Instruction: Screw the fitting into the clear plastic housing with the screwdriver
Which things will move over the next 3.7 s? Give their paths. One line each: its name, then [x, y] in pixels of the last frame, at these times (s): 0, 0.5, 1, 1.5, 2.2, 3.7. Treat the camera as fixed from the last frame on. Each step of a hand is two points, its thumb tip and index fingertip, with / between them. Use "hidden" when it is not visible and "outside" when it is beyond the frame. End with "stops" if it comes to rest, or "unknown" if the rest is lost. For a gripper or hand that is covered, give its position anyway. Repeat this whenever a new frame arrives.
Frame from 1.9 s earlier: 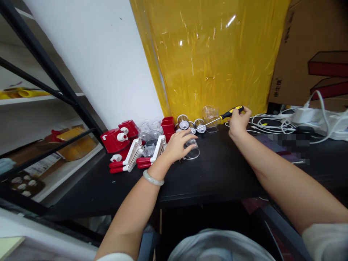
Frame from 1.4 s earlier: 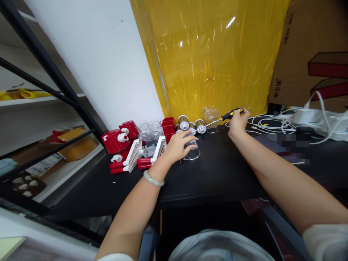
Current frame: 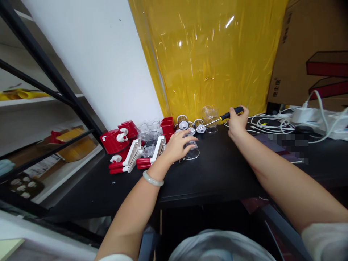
right hand: [232, 108]/[239, 107] [232, 111]/[239, 110] [232, 109]/[239, 108] [235, 109]/[239, 109] [239, 110]/[241, 107] [234, 109]/[240, 108]

